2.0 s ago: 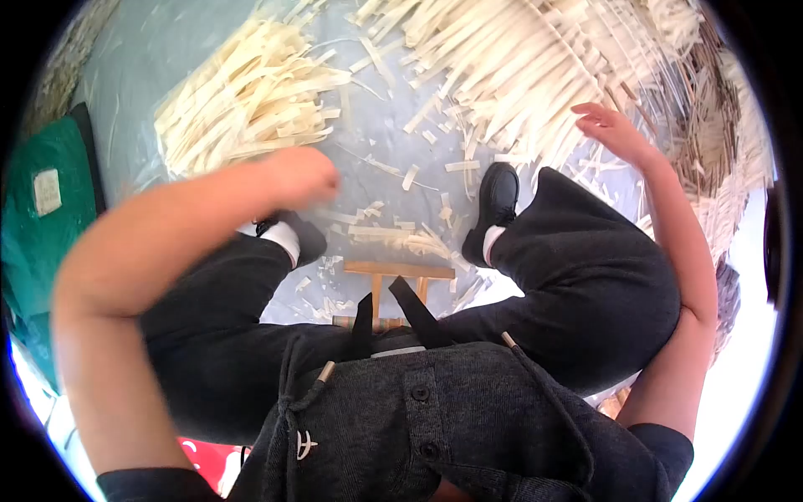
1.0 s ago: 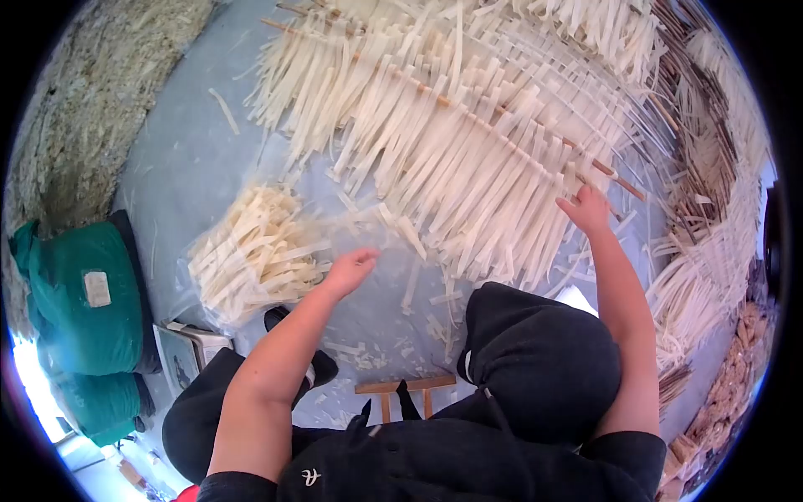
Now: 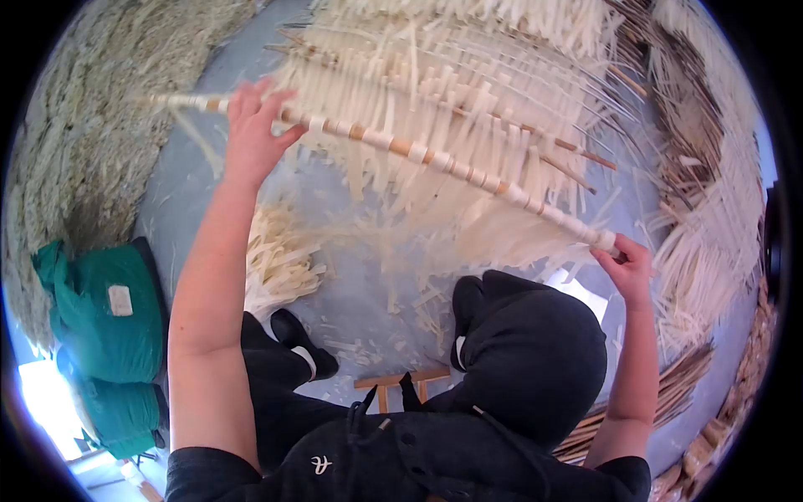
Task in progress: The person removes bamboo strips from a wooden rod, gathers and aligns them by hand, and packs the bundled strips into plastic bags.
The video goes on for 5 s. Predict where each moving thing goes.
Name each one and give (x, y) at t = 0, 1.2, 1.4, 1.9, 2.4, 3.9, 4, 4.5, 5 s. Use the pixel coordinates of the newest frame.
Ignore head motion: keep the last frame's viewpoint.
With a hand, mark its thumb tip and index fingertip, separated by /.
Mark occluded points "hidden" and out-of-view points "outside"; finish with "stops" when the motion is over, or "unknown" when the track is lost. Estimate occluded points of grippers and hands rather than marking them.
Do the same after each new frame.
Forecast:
long wooden rod: (408, 149) (436, 206) (421, 212) (416, 231) (395, 197) (380, 180) (379, 181) (385, 186) (403, 181)
bundle of pale bamboo strips: (395, 186) (407, 217) (400, 221) (395, 228) (375, 222) (365, 222) (365, 222) (367, 222) (374, 219)
left hand: (295, 125)/(284, 87) (325, 192)/(326, 181) (332, 195)/(332, 186) (331, 209)/(327, 197) (327, 196)/(316, 187) (462, 246)/(461, 195) (461, 244)/(458, 193) (454, 243)/(463, 227) (461, 230)/(470, 214)
right hand: (596, 251)/(603, 242) (566, 261)/(575, 227) (563, 263)/(571, 240) (535, 265)/(547, 251) (533, 242)/(541, 219) (480, 245)/(488, 265) (478, 242)/(487, 261) (480, 254)/(491, 264) (508, 247)/(526, 252)

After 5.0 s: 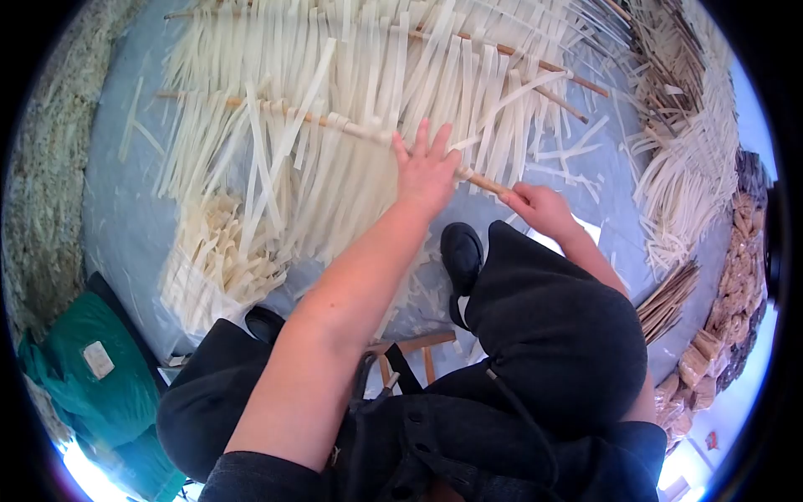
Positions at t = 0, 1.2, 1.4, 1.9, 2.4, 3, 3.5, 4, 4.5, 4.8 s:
long wooden rod: (364, 132) (349, 151) (346, 148) (350, 144) (358, 146) (386, 146) (409, 168) (413, 171) (456, 173) (457, 184)
bundle of pale bamboo strips: (329, 176) (337, 200) (334, 196) (329, 186) (333, 182) (314, 166) (319, 176) (319, 176) (318, 166) (324, 169)
left hand: (444, 179)/(454, 158) (406, 216)/(393, 193) (404, 212)/(389, 189) (421, 213)/(370, 171) (421, 206)/(368, 157) (420, 160)/(428, 158) (434, 183)/(439, 180) (431, 180)/(438, 177) (411, 158)/(417, 155) (413, 170)/(419, 169)
right hand: (509, 195)/(528, 198) (470, 212)/(485, 233) (469, 206)/(484, 233) (468, 199)/(484, 210) (484, 208)/(499, 211) (515, 210)/(532, 210) (494, 215)/(496, 196) (482, 211)/(496, 218) (552, 219)/(565, 214) (542, 219)/(547, 204)

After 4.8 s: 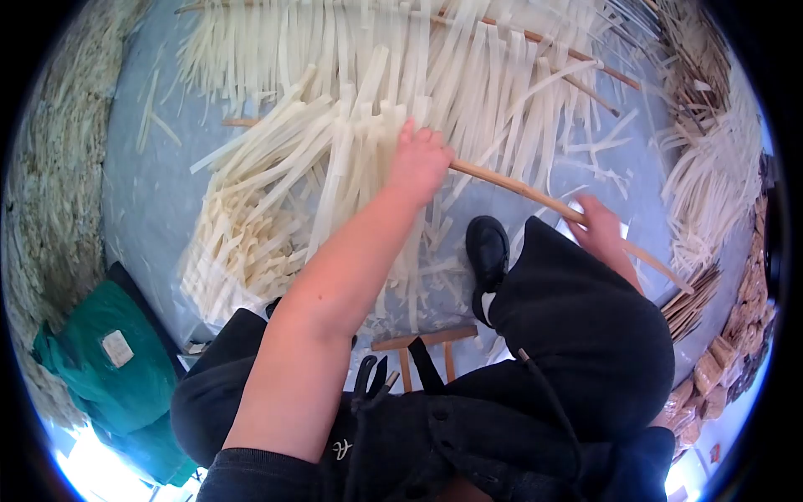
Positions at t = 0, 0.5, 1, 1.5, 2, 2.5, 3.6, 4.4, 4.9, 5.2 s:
long wooden rod: (483, 174) (521, 189) (547, 197) (595, 223) (631, 214) (736, 354) (644, 359) hidden hidden hidden
bundle of pale bamboo strips: (345, 161) (345, 163) (339, 170) (327, 160) (336, 169) (336, 169) (336, 169) (333, 180) (338, 183) (360, 182)
left hand: (438, 163)/(444, 161) (438, 156)/(444, 155) (427, 165)/(430, 157) (407, 161)/(407, 151) (481, 195)/(465, 171) (650, 483)/(662, 455) (159, 383)/(158, 344) (279, 162)/(255, 116) (310, 162)/(301, 144) (346, 162)/(339, 134)
right hand: (570, 217)/(576, 202) (541, 211)/(550, 204) (566, 214)/(563, 202) (615, 232)/(624, 241) (674, 241)/(678, 258) unknown

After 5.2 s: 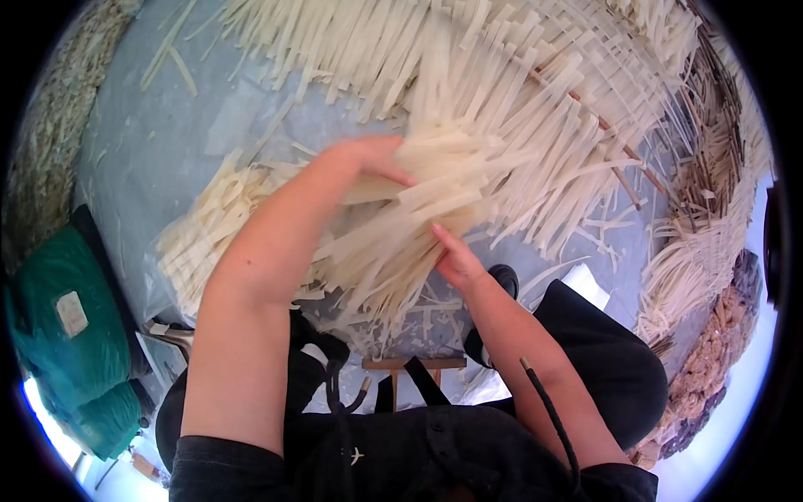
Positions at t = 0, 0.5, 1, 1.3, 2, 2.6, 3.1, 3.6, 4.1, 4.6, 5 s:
bundle of pale bamboo strips: (408, 207) (454, 236) (410, 234) (403, 228) (408, 233) (403, 242) (411, 236) (410, 239) (413, 240) (408, 244) (412, 257)
smaller bunch of pale bamboo strips: hidden hidden (454, 232) (435, 225) stops
left hand: (406, 184)/(398, 148) (473, 206)/(435, 171) (381, 210)/(341, 209) (400, 223)/(343, 211) (408, 232)/(350, 214) (387, 210)/(355, 213) (397, 221)/(352, 202) (375, 235)/(374, 209) (374, 218)/(381, 212) (328, 216)/(349, 208) (378, 218)/(355, 212)
right hand: (436, 224)/(427, 216) (499, 224)/(481, 209) (454, 206)/(482, 182) (393, 121)/(421, 104) (392, 40)/(413, 35) (383, 167)/(391, 140) (321, 172)/(323, 165) (392, 255)/(385, 250) (370, 256)/(370, 255) (369, 151)/(378, 136) (347, 191)/(357, 170)

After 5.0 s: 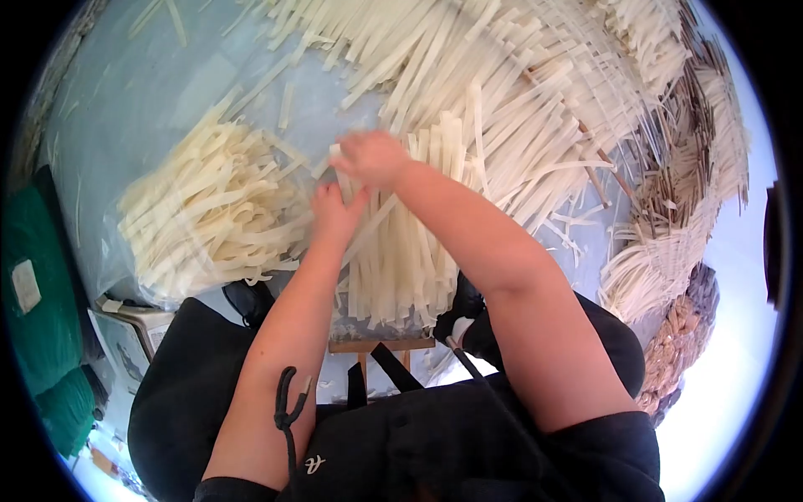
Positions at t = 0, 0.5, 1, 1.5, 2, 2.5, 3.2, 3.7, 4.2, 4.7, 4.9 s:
bundle of pale bamboo strips: (391, 232) (392, 242) (395, 237) (389, 244) (379, 216) (371, 201) (363, 215) (365, 214) (426, 242) (474, 383) (465, 344)
smaller bunch of pale bamboo strips: (445, 201) (445, 201) (450, 202) (442, 229) (406, 198) (439, 153) (421, 144) stops
left hand: (361, 188)/(336, 182) (370, 215)/(332, 195) (364, 206)/(327, 195) (360, 201)/(325, 192) (370, 189)/(331, 186) (343, 185)/(316, 188) (344, 182)/(329, 182) (353, 201)/(340, 188) (462, 314)/(430, 214) (525, 494)/(522, 406) (538, 466)/(535, 379)
right hand: (338, 154)/(347, 136) (321, 154)/(330, 156) (454, 104)/(461, 107) (434, 156)/(440, 142) (390, 206)/(409, 175) (377, 186)/(386, 155) (352, 207)/(348, 181) (352, 184)/(381, 154) (471, 363)/(570, 141) outside/(651, 409) outside/(545, 371)

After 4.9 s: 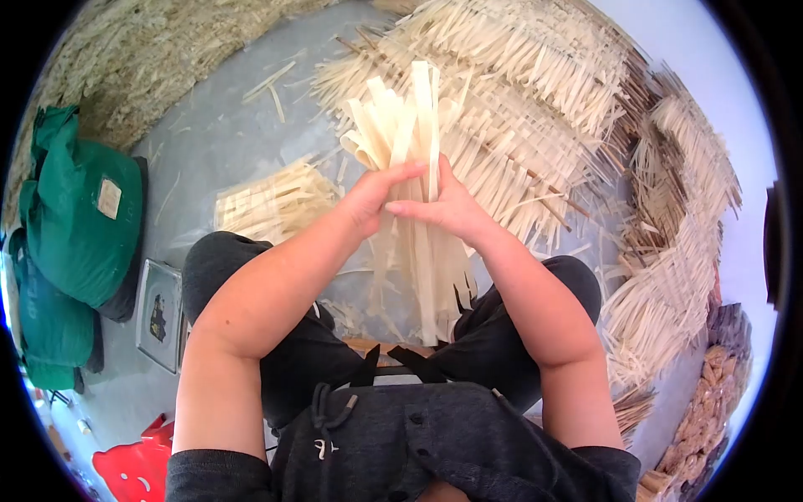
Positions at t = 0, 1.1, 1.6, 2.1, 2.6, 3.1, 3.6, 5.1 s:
bundle of pale bamboo strips: (408, 182) (403, 190) (342, 220) (334, 226) (300, 221) (273, 229) stops
clear plastic bag of strips: (270, 211) (273, 222) (266, 229) (258, 226) (254, 235) (252, 233) (264, 236) (264, 236)
left hand: (421, 163)/(426, 165) (281, 169)/(273, 179) (248, 202)/(251, 202) (262, 192)/(258, 192) (261, 201)/(259, 203) (272, 195)/(271, 194) (195, 204)/(192, 209) (215, 197)/(205, 194)
right hand: (395, 209)/(421, 151) (353, 175)/(360, 151) (301, 199)/(301, 174) (306, 207)/(289, 193) (278, 212)/(269, 189) (288, 175)/(304, 169) (339, 160)/(347, 165) (340, 205)/(345, 208)

